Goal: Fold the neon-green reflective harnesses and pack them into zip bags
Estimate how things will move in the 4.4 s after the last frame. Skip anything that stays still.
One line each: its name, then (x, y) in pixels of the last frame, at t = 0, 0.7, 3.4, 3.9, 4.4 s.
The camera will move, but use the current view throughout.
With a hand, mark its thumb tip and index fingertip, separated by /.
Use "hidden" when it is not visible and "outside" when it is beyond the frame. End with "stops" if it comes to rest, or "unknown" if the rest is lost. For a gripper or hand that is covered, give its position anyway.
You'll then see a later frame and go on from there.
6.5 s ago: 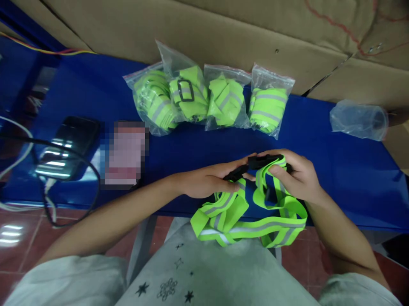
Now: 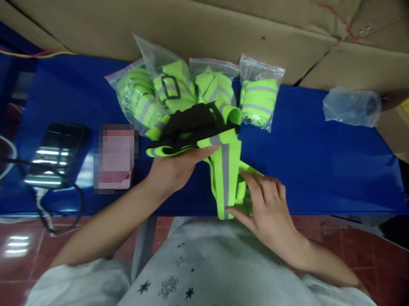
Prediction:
neon-green reflective harness: (214, 149) (171, 151) (181, 120) (235, 158) (224, 165)
left hand: (221, 145)/(215, 141) (164, 133)/(165, 141) (102, 46)/(138, 71) (238, 182)/(229, 158) unknown
right hand: (233, 201)/(244, 168) (224, 217)/(226, 193) (303, 140)/(298, 143) (237, 189)/(233, 135) (227, 182)/(216, 145)

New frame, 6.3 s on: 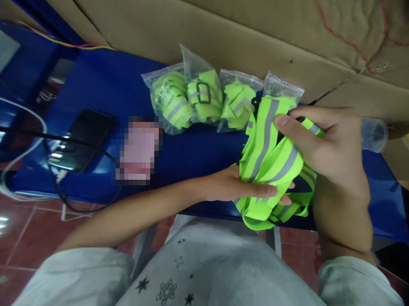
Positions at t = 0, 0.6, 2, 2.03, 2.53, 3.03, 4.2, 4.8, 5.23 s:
neon-green reflective harness: (273, 162) (272, 164) (264, 176) (264, 176) (247, 151) (239, 144) (268, 187) (266, 201) (275, 192)
left hand: (285, 193)/(294, 187) (282, 186)/(286, 177) (276, 192)/(289, 193) (276, 193)/(290, 193) (256, 131)/(264, 124) (236, 104)/(250, 84) (283, 208)/(301, 223) (278, 221)/(289, 259) unknown
right hand: (277, 119)/(284, 135) (274, 133)/(282, 143) (246, 169)/(244, 152) (247, 170)/(243, 152) (282, 133)/(285, 113) (242, 204)/(241, 187) (278, 188)/(287, 143) (261, 189)/(253, 163) (276, 174)/(288, 145)

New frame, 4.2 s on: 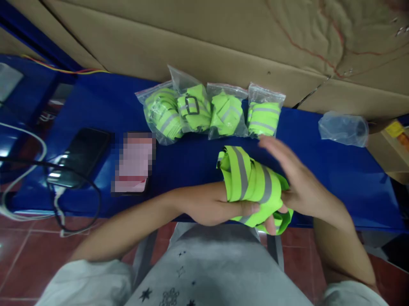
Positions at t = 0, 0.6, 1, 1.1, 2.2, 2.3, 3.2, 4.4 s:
neon-green reflective harness: (254, 187) (254, 201) (263, 192) (263, 192) (250, 186) (251, 187) (257, 186) (260, 183)
left hand: (266, 205)/(286, 219) (264, 218)/(278, 254) unknown
right hand: (267, 188)/(266, 146) (251, 190)/(239, 166) (264, 175)/(270, 147) (265, 174)/(273, 144) (269, 172)/(263, 154) (272, 170)/(265, 152) (271, 168)/(258, 153) (274, 170)/(269, 155)

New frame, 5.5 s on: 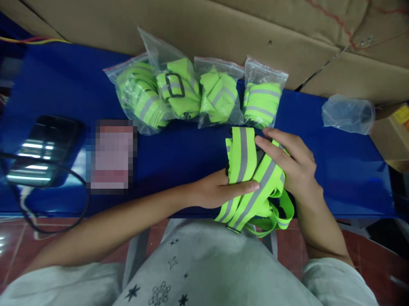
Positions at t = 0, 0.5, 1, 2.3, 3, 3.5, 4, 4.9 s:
neon-green reflective harness: (254, 178) (251, 177) (250, 175) (247, 183) (273, 165) (254, 175) (250, 176) (246, 184)
left hand: (264, 187)/(271, 177) (260, 176)/(261, 163) (260, 179)/(264, 164) (258, 186)/(264, 172) (247, 185)/(242, 106) (258, 163)/(251, 169) (255, 161)/(251, 157) (251, 173)/(256, 169)
right hand: (268, 157)/(259, 140) (273, 148)/(256, 138) (270, 172)/(263, 128) (277, 184)/(255, 151) (295, 152)/(308, 134) (259, 162)/(277, 123) (256, 158)/(254, 156) (258, 166)/(250, 136)

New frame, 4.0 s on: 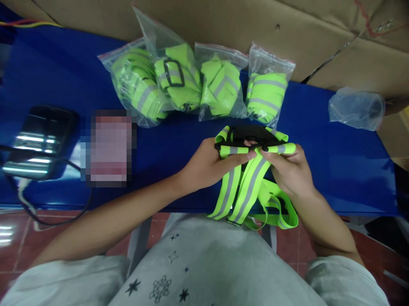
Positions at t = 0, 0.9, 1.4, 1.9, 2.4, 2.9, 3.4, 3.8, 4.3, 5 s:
neon-green reflective harness: (252, 172) (248, 180) (248, 181) (250, 175) (246, 178) (254, 182) (249, 177) (256, 169) (247, 175) (248, 172)
left hand: (258, 155)/(254, 151) (253, 168)/(258, 165) (262, 173)/(261, 170) (264, 185)/(263, 179) (262, 180)/(261, 176) (264, 187)/(261, 183) (268, 192)/(268, 189) (272, 198)/(270, 198) (266, 187)/(259, 186) (265, 188)/(257, 175)
right hand: (259, 153)/(257, 150) (261, 160)/(254, 129) (254, 155)/(252, 150) (264, 142)/(259, 145) (244, 177)/(239, 141) (241, 173)/(237, 151) (250, 161)/(252, 163) (278, 140)/(276, 159) (256, 149)/(248, 141) (243, 169)/(244, 145)

